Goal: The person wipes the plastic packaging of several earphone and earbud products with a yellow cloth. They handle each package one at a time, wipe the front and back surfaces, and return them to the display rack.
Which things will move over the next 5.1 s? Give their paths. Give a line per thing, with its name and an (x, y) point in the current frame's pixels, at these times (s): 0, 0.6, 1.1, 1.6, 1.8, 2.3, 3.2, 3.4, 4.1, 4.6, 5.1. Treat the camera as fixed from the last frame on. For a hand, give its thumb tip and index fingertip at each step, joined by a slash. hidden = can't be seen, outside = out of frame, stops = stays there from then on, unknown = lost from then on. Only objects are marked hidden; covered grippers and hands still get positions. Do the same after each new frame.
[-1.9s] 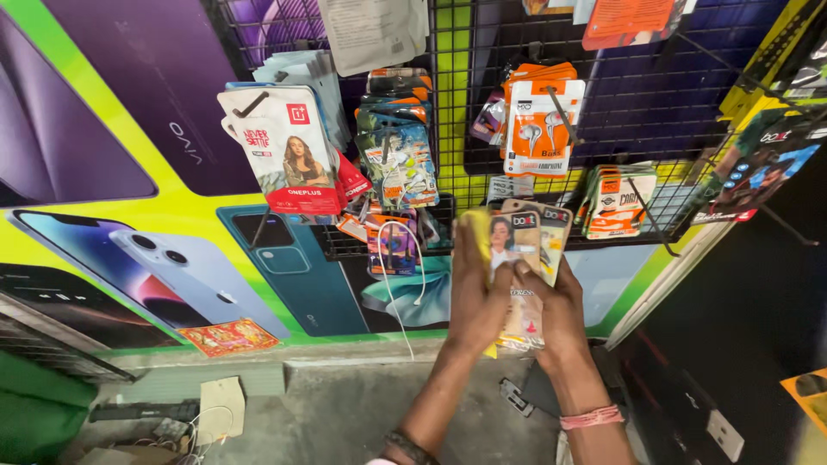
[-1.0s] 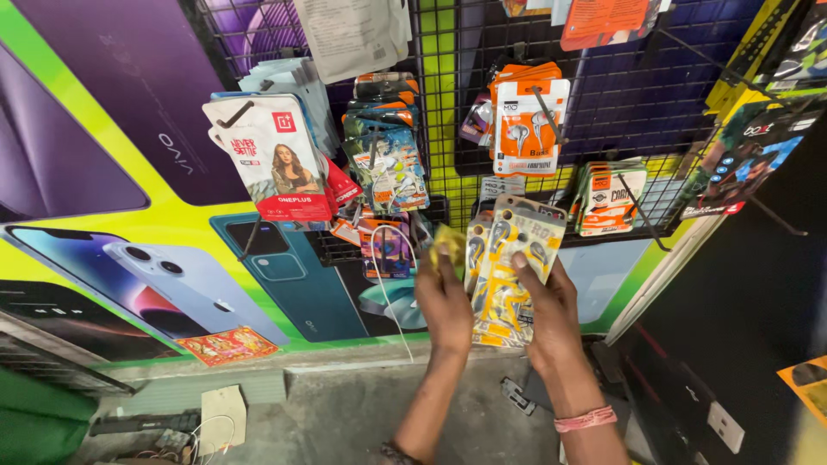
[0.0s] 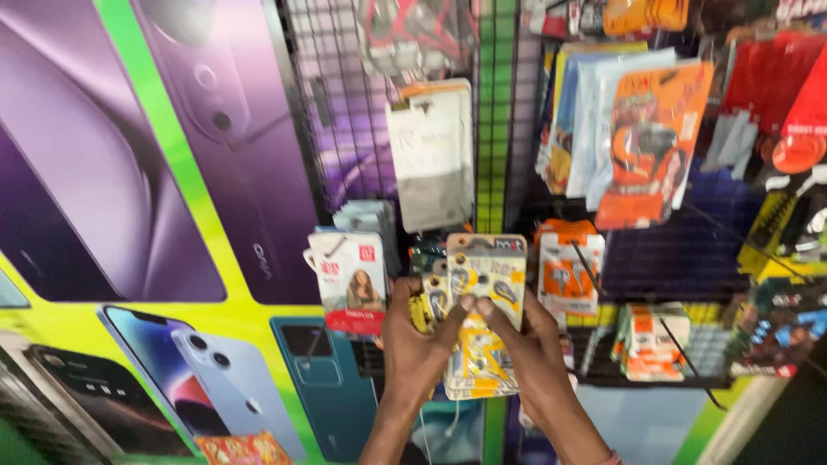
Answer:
yellow cloth: (417, 311) (258, 205) (186, 200) (221, 267) (217, 266) (190, 199) (228, 250) (233, 242) (264, 202) (235, 259) hidden
yellow and white R earphone packet: (483, 316) (323, 215) (258, 221) (264, 217) (262, 219) (265, 230) (288, 212) (291, 202) hidden hidden hidden
yellow and white R earphone packet: hidden hidden (285, 277) (289, 279) (292, 287) (295, 298) (311, 276) (328, 247) (313, 203) (283, 208) (267, 214)
tan boAt earphone packet: (488, 244) (327, 130) (285, 147) (299, 154) (297, 152) (303, 162) (326, 158) (344, 160) (330, 118) (310, 132) (301, 139)
left hand: (463, 300)/(437, 292) (288, 180)/(281, 178) (213, 164)/(223, 179) (207, 162)/(221, 168) (195, 156)/(216, 165) (211, 168)/(227, 180) (244, 158)/(257, 177) (254, 157)/(252, 164) (243, 159)/(262, 165) (227, 150)/(244, 167) (220, 149)/(233, 174)
right hand: (484, 304)/(479, 287) (326, 167)/(321, 162) (260, 178)/(268, 172) (286, 170)/(283, 173) (286, 174)/(283, 178) (291, 186)/(292, 190) (316, 179)/(314, 182) (338, 177)/(337, 176) (328, 142)/(328, 140) (303, 148)/(302, 150) (290, 155)/(290, 159)

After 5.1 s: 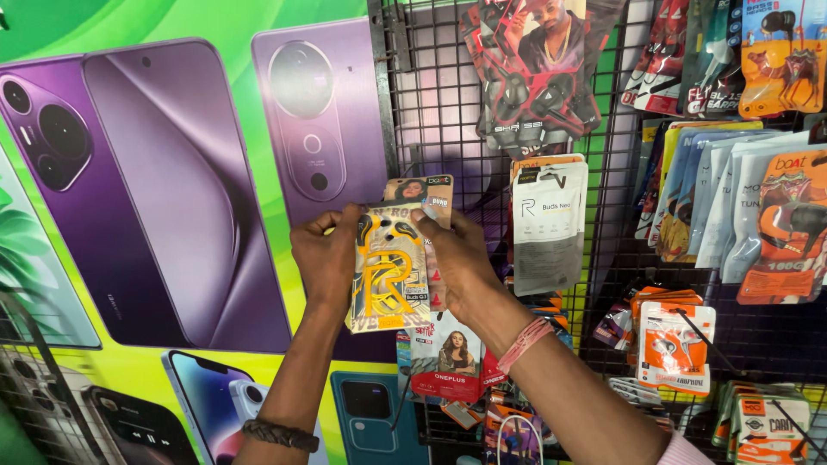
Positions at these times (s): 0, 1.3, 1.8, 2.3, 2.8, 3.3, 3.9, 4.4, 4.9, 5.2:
yellow cloth: hidden (379, 287) (356, 293) (361, 298) (361, 231) (354, 264) (346, 307) (414, 364) (478, 417) (499, 404)
tan boAt earphone packet: (426, 200) (416, 262) (399, 256) (405, 251) (404, 233) hidden hidden hidden hidden hidden
tan boAt earphone packet: hidden (439, 330) (425, 327) (431, 310) (467, 262) (400, 268) (394, 269) (408, 235) (400, 238) (400, 238)
left hand: (354, 207)/(361, 229) (374, 223)/(379, 231) (353, 204)/(362, 220) (375, 204)/(373, 215) (373, 208)/(364, 211) (356, 213)/(364, 232) (362, 219)/(373, 231) (381, 202)/(378, 206) (459, 388)/(470, 375) (479, 355)/(490, 352)
right hand: (417, 214)/(412, 217) (419, 259)/(415, 256) (400, 246)/(395, 243) (427, 256)/(423, 250) (475, 252)/(498, 199) (402, 248)/(417, 201) (402, 257)/(411, 232) (477, 296)/(482, 273) (481, 398)/(478, 381) (555, 374)/(559, 356)

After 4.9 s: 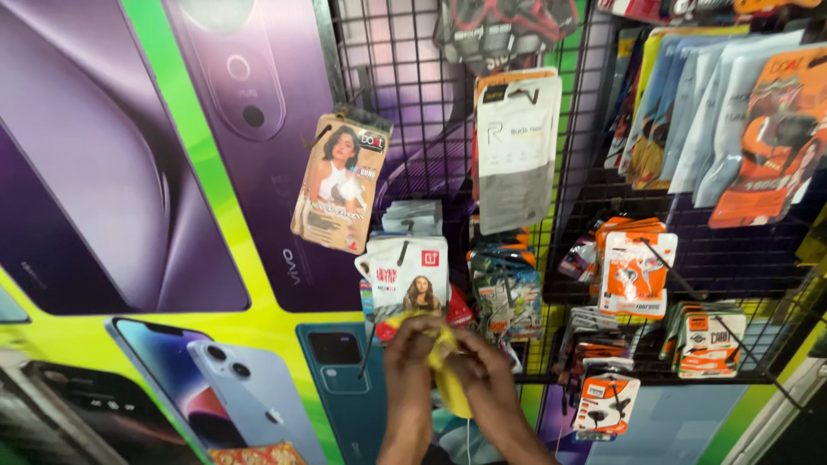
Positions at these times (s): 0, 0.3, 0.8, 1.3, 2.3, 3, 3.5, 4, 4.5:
yellow cloth: (443, 366) (464, 349) (485, 354) (486, 378) (488, 442) (489, 443) (492, 463) (520, 442) (621, 430)
stack of blue and purple earphone packets: (507, 294) (507, 294) (541, 295) (599, 337) (681, 379) (568, 381) (651, 422) (682, 460) (649, 432)
left hand: (422, 339)/(432, 325) (442, 301)/(454, 297) (505, 311)/(483, 285) (512, 318)/(499, 296) (499, 332)/(507, 334) (466, 323)/(479, 325) (476, 344)/(485, 335) (520, 380)/(507, 364) (620, 448)/(599, 406)
right hand: (445, 346)/(442, 327) (521, 314)/(525, 295) (511, 306)/(532, 249) (518, 315)/(513, 279) (513, 312)/(513, 298) (498, 287)/(482, 298) (554, 299)/(514, 315) (594, 440)/(577, 414) (607, 446)/(601, 412)

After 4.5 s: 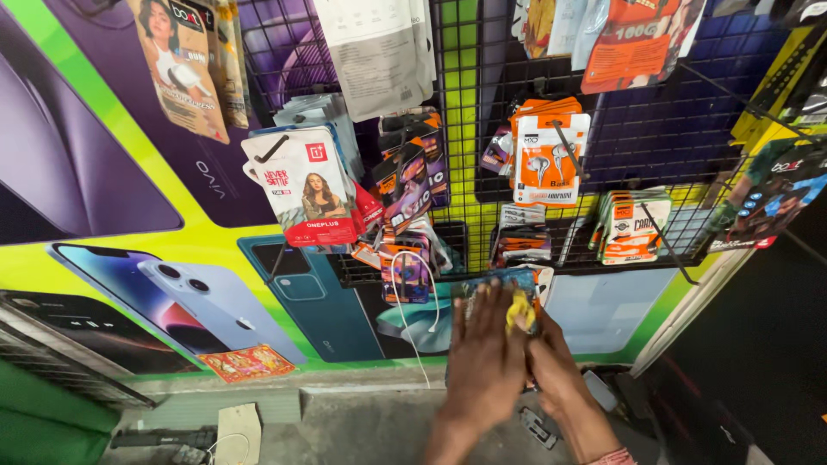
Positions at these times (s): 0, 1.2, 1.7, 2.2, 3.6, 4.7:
yellow cloth: (519, 311) (477, 273) (452, 263) (469, 277) (473, 312) (493, 291)
stack of blue and purple earphone packets: (507, 304) (534, 297) (526, 291) (538, 290) (546, 302) (551, 296)
left hand: (514, 326)/(504, 292) (498, 275)/(493, 265) (469, 262)/(464, 249) (490, 272)/(487, 262) (514, 331)/(514, 276) (523, 320)/(502, 264)
right hand: (521, 329)/(523, 301) (524, 308)/(534, 283) (517, 326)/(535, 284) (536, 304)/(558, 274) (524, 321)/(539, 284) (539, 312)/(541, 291)

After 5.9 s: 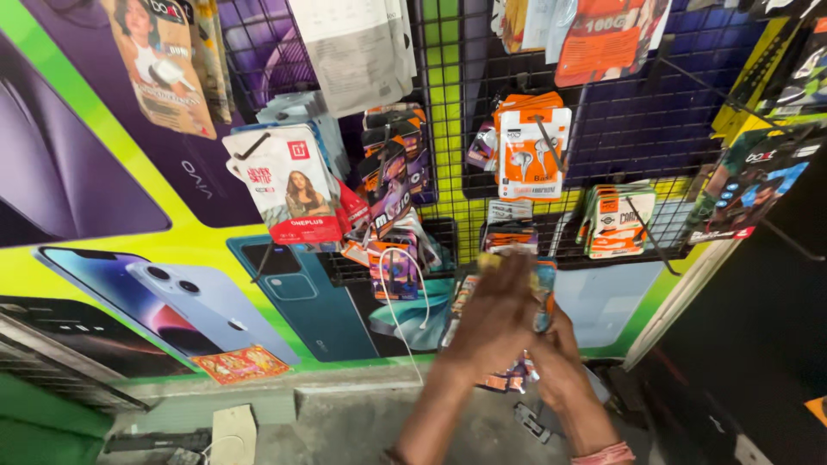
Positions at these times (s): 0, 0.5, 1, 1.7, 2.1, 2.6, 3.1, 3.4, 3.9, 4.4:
yellow cloth: (491, 262) (468, 272) (452, 287) (404, 299) (386, 293) (455, 294) (469, 294) (458, 289) (506, 275) (517, 306)
stack of blue and purple earphone packets: (510, 323) (526, 310) (520, 313) (540, 317) (554, 312) (524, 300) (518, 307) (512, 301) (536, 284) (538, 274)
left hand: (529, 310)/(527, 277) (470, 275)/(473, 280) (483, 281)/(482, 282) (421, 285)/(426, 291) (409, 283)/(415, 283) (465, 285)/(474, 289) (492, 298)/(491, 283) (501, 293)/(490, 277) (521, 299)/(520, 253) (513, 307)/(494, 261)
right hand: (516, 317)/(521, 285) (519, 316)/(531, 291) (508, 317)/(522, 287) (553, 307)/(566, 290) (568, 299)/(581, 286) (518, 298)/(525, 283) (528, 297)/(525, 281) (507, 311)/(508, 293) (522, 313)/(528, 278) (529, 295)/(530, 274)

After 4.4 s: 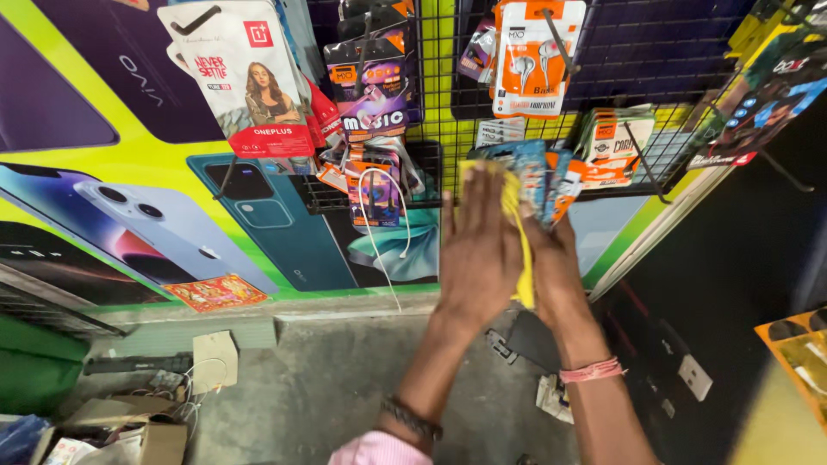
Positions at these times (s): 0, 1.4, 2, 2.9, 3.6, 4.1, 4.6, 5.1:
yellow cloth: (513, 226) (440, 210) (518, 225) (501, 218) (460, 221) (423, 215) (464, 219) (515, 193)
stack of blue and purple earphone packets: (536, 194) (524, 219) (532, 210) (544, 226) (535, 225) (535, 224) (520, 226) (522, 209)
left hand: (508, 227)/(491, 177) (457, 210)/(451, 182) (509, 230)/(516, 198) (506, 188)/(491, 158) (492, 217)/(478, 221) (444, 198)/(441, 193) (491, 213)/(489, 209) (527, 197)/(494, 156)
right hand: (526, 216)/(527, 195) (519, 223)/(546, 194) (527, 224)/(537, 202) (539, 229)/(554, 206) (529, 226)/(552, 201) (557, 221)/(561, 208) (516, 228)/(524, 209) (506, 242)/(531, 199)

